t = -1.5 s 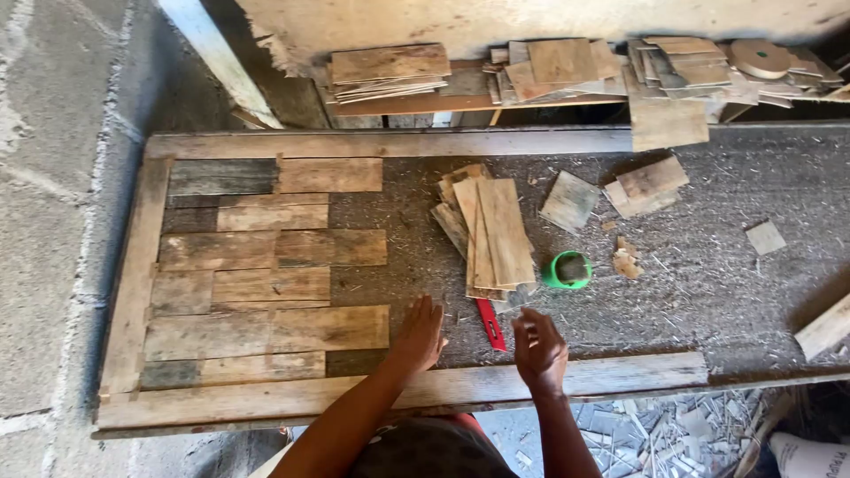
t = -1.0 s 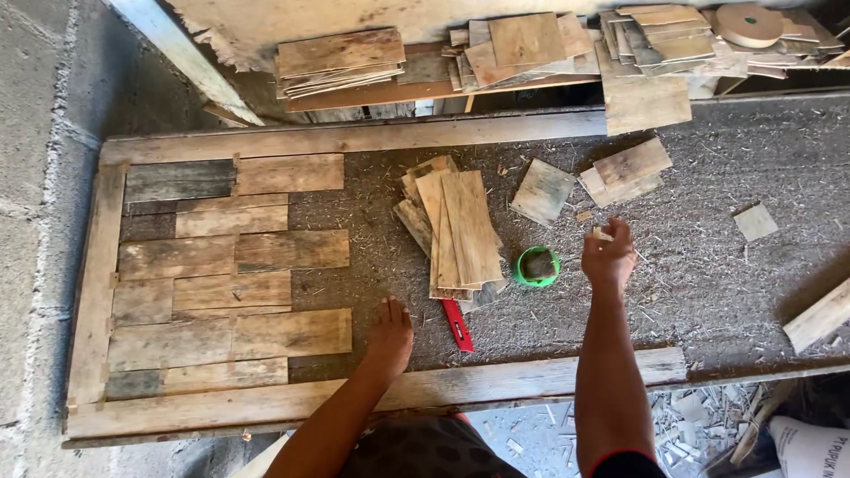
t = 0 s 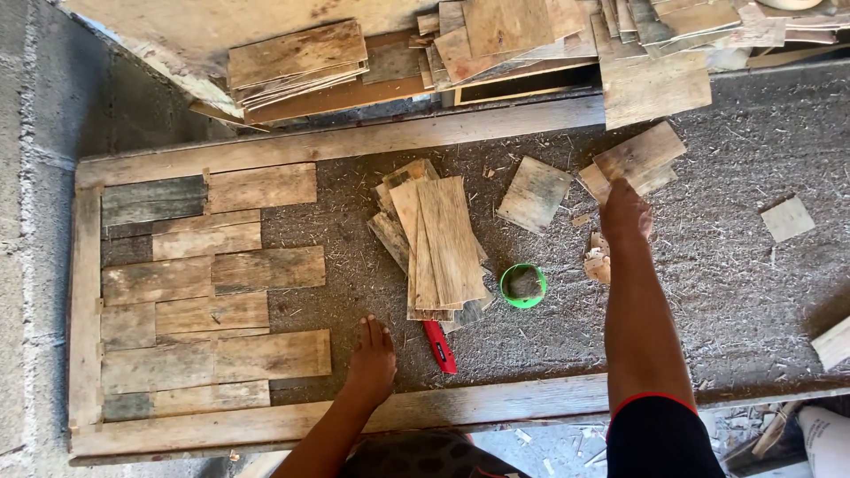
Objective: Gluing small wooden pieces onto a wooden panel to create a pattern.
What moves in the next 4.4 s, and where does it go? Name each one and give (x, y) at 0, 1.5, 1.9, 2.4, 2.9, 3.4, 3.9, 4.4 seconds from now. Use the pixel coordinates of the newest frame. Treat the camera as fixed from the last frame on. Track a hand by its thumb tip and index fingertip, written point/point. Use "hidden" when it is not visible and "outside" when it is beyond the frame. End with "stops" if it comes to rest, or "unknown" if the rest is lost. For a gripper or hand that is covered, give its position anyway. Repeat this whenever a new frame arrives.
small yellowish wood veneer piece with dark stain: hidden (632, 183) (641, 193) (636, 187) (704, 192) (589, 188) (375, 294) (334, 327)
pale streaked wood veneer slat: (640, 154) (534, 188) stops
left hand: (389, 361)/(381, 324) (398, 357)/(386, 329) (397, 351)/(389, 323) (399, 345)/(391, 316) (397, 349)/(388, 317) (395, 352)/(387, 326) (338, 332)/(338, 310) (305, 361)/(295, 336)
right hand: (600, 208)/(617, 191) (609, 198)/(619, 192) (654, 213)/(689, 186) (643, 205)/(685, 182) (742, 193)/(746, 200) (624, 219)/(629, 215) (417, 308)/(414, 302) (371, 340)/(374, 332)

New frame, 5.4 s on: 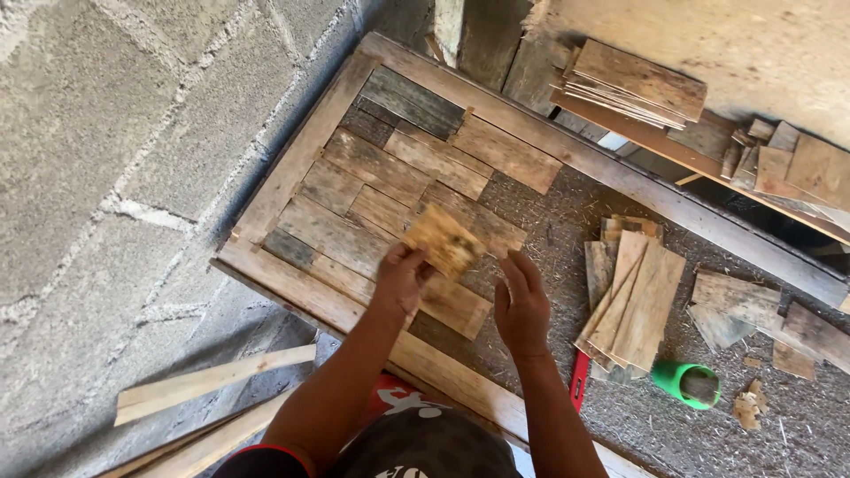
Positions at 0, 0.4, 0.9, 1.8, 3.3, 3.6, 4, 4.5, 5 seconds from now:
small yellowish wood veneer piece with dark stain: (444, 242) (361, 154) (369, 136) (368, 136) (390, 136) (388, 134) (387, 132) stops
left hand: (426, 246)/(422, 248) (351, 160)/(346, 165) (358, 140)/(354, 143) (358, 142)/(354, 144) (336, 136)/(345, 114) (338, 139)/(352, 117) (344, 135)/(359, 120) (343, 137)/(361, 120) (351, 137)/(358, 122)
right hand: (499, 278)/(503, 260) (505, 334)/(505, 323) (517, 371)/(519, 358) (518, 367)/(522, 355) (414, 146)/(415, 145) (411, 146)/(412, 144) (415, 143)/(413, 139) (410, 143)/(413, 139) (418, 149)/(423, 146)

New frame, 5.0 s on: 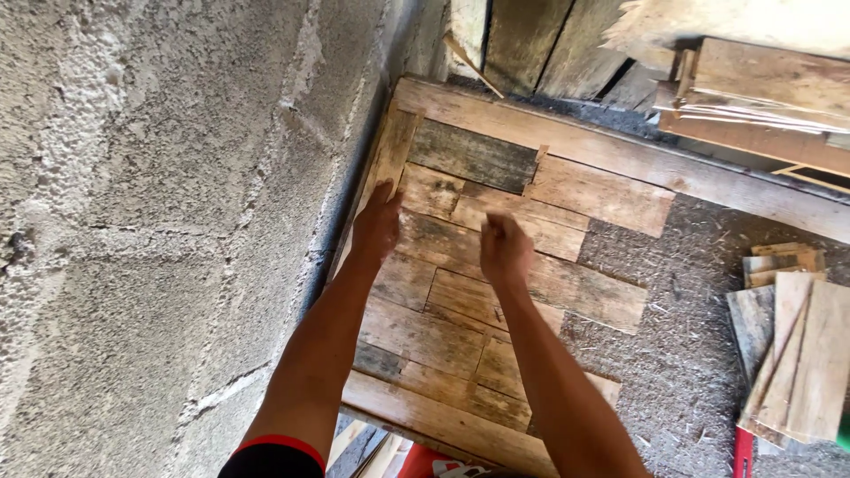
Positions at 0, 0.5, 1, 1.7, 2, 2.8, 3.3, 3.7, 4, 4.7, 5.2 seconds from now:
red utility knife: (744, 453) (744, 453) (734, 454) (563, 348) (455, 277) (432, 228) (432, 226) (435, 226) (442, 224) (441, 224) (461, 237)
left hand: (395, 210)/(400, 191) (406, 208)/(400, 198) (415, 208)/(396, 200) (422, 201)/(385, 185) (424, 200)/(391, 186) (425, 202)/(391, 188) (427, 201)/(392, 189) (427, 202)/(392, 188) (424, 204)/(393, 191) (402, 200)/(392, 176) (418, 198)/(436, 174)
right hand: (486, 224)/(489, 217) (676, 429)/(692, 423) (709, 464)/(741, 463) (548, 362)/(554, 339) (439, 284)/(448, 278) (435, 214)/(420, 231) (435, 216)/(415, 228) (438, 216)/(423, 230) (448, 210)/(426, 230) (443, 213)/(427, 230) (456, 240)/(442, 249)

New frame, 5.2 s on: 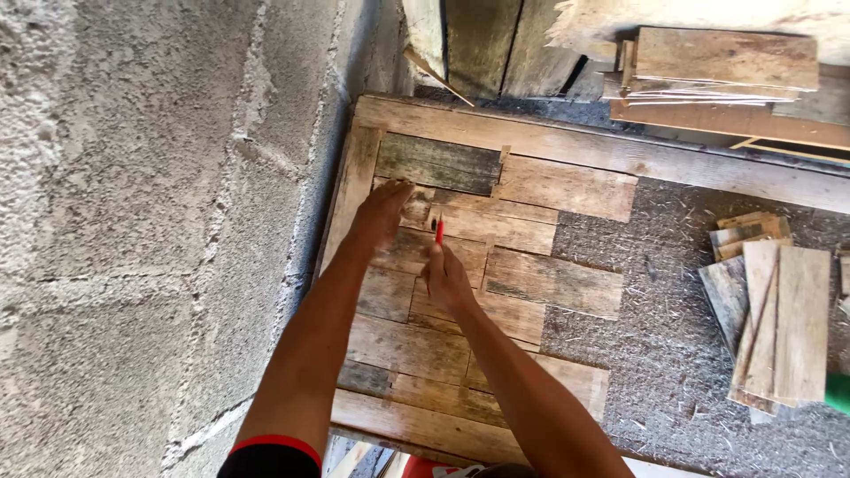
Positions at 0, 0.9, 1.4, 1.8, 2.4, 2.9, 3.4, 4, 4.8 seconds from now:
small yellowish wood veneer piece with dark stain: (409, 206) (407, 207) (575, 292) (679, 355) (669, 345) (664, 343) (655, 338) stops
red utility knife: (438, 242) (600, 406) (728, 447) (745, 439) (712, 371) (707, 364) (698, 359) (696, 357) (695, 368)
left hand: (395, 210)/(410, 185) (407, 190)/(414, 185) (564, 271)/(572, 269) (680, 343)/(694, 339) (680, 370)/(686, 345) (670, 361)/(685, 340) (659, 356)/(679, 338) (660, 362)/(688, 334) (667, 362)/(678, 333)
right hand: (436, 246)/(424, 256) (601, 406)/(579, 392) (725, 451)/(712, 431) (737, 451)/(763, 420) (713, 387)/(723, 356) (702, 380)/(724, 348) (696, 381)/(716, 345) (698, 380)/(705, 344) (695, 384)/(702, 355)

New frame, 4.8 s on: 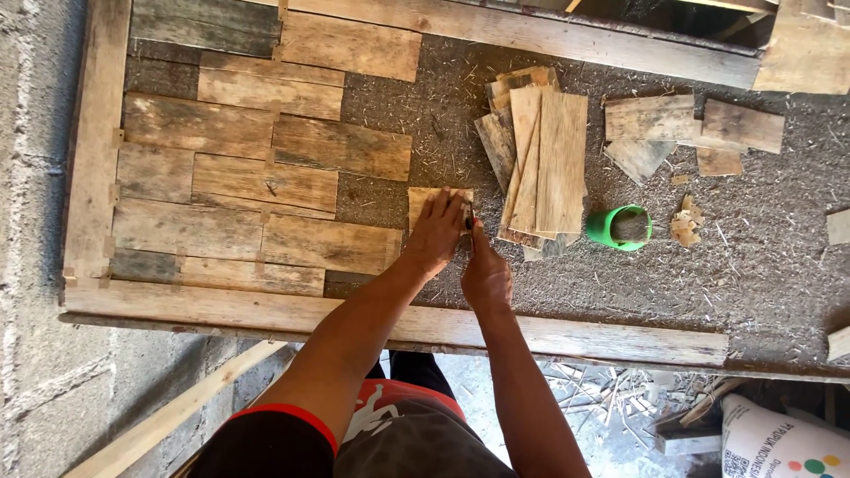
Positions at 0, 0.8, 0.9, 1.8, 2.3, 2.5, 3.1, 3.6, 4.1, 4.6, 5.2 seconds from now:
red utility knife: (473, 234) (474, 244) (474, 249) (469, 258) (477, 246) (471, 228) stops
left hand: (453, 233)/(461, 204) (449, 234)/(459, 203) (447, 233)/(461, 202) (453, 239)/(464, 222) (455, 238)/(458, 225) (455, 242)/(462, 224) (455, 243)/(465, 219) (456, 240)/(465, 222) (453, 242)/(465, 221) (453, 233)/(459, 218) (454, 232)/(457, 216)
right hand: (474, 250)/(476, 220) (479, 260)/(477, 231) (478, 265)/(478, 236) (470, 278)/(476, 245) (482, 261)/(485, 232) (473, 239)/(476, 213) stops

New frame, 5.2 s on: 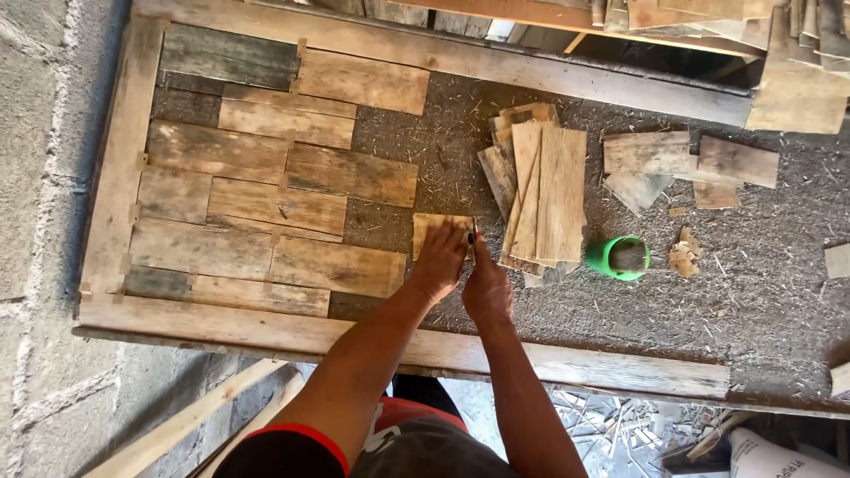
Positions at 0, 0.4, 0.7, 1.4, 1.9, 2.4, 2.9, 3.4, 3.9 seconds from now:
red utility knife: (474, 250) (475, 249) (474, 251) (474, 257) (474, 259) (471, 262) (472, 273) stops
right hand: (478, 265)/(479, 236) (479, 264)/(478, 235) (478, 266)/(479, 237) (479, 272)/(478, 242) (478, 274)/(480, 244) (476, 278)/(477, 248) (475, 286)/(475, 254) (476, 295)/(478, 263) (476, 293)/(479, 264)

